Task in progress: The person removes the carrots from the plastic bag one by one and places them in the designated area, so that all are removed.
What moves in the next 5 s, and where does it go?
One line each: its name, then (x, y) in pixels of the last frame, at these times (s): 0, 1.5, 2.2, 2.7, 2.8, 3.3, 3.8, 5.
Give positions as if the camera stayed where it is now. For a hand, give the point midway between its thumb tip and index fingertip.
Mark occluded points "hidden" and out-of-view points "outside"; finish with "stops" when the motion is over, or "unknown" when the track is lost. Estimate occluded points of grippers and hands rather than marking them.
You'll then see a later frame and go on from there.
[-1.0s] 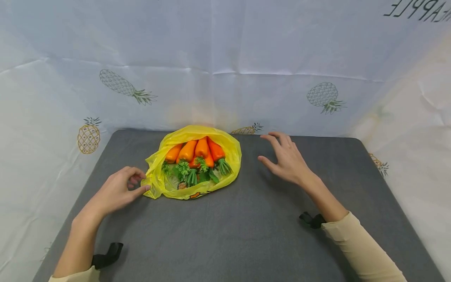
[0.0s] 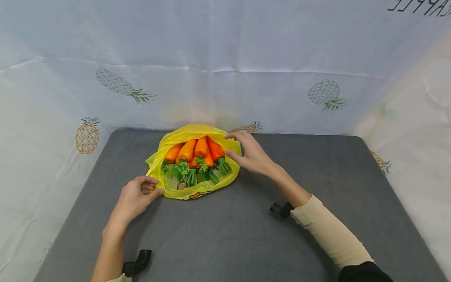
orange carrot with frilly leaves: (202, 147) (200, 149) (200, 149) (200, 150) (201, 151) (206, 154) (214, 157) (250, 145)
right hand: (225, 146) (194, 150) (192, 149) (194, 152) (195, 153) (204, 161) (214, 164) (251, 149)

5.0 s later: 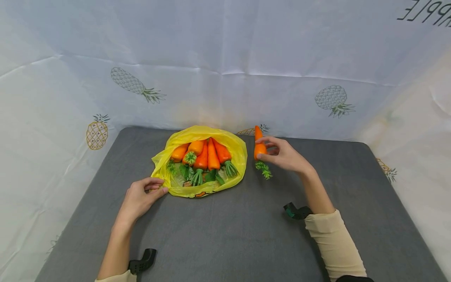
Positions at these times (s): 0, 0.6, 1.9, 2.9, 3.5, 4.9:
right hand: (258, 151) (258, 154) (257, 150) (230, 152) (218, 155) (216, 158)

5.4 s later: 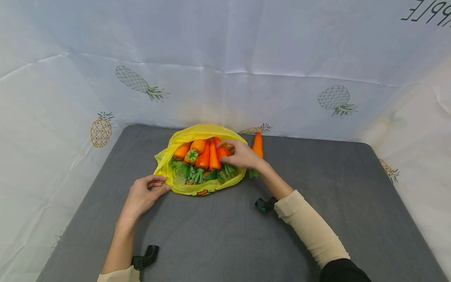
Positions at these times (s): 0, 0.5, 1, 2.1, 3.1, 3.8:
red-orange carrot with green stalks: (222, 150) (219, 152) (222, 157) (262, 139) (269, 147) (268, 149)
right hand: (218, 155) (215, 157) (220, 165) (262, 146) (268, 151) (268, 153)

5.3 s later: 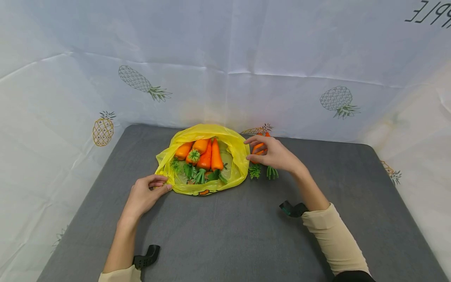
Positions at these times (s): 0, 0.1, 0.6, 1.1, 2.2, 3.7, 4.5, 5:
orange carrot with dark leaves: (216, 156) (216, 156) (216, 156) (216, 156) (217, 158) (243, 150) (272, 142) (280, 145)
right hand: (247, 152) (242, 154) (224, 160) (214, 163) (212, 167) (242, 160) (273, 148) (280, 150)

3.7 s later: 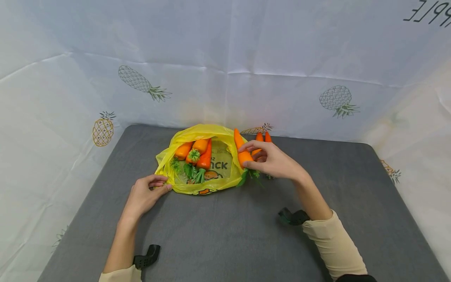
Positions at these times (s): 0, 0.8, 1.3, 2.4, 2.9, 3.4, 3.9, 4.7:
orange carrot with dark leaves: (242, 150) (272, 141) (279, 144) (280, 148) stops
right hand: (241, 159) (273, 147) (280, 149) (280, 154) (281, 152) (281, 147) (269, 142) (240, 142)

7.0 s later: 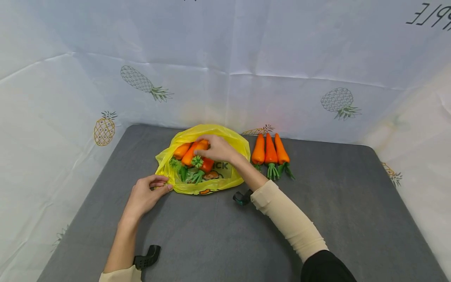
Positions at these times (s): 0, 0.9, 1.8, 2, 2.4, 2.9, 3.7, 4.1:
light orange carrot with frilly leaves: (202, 148) (197, 156) (196, 157) (198, 158) (197, 158) (196, 159) (220, 150) (250, 139)
right hand: (193, 147) (190, 159) (191, 160) (192, 160) (191, 161) (192, 167) (219, 160) (252, 149)

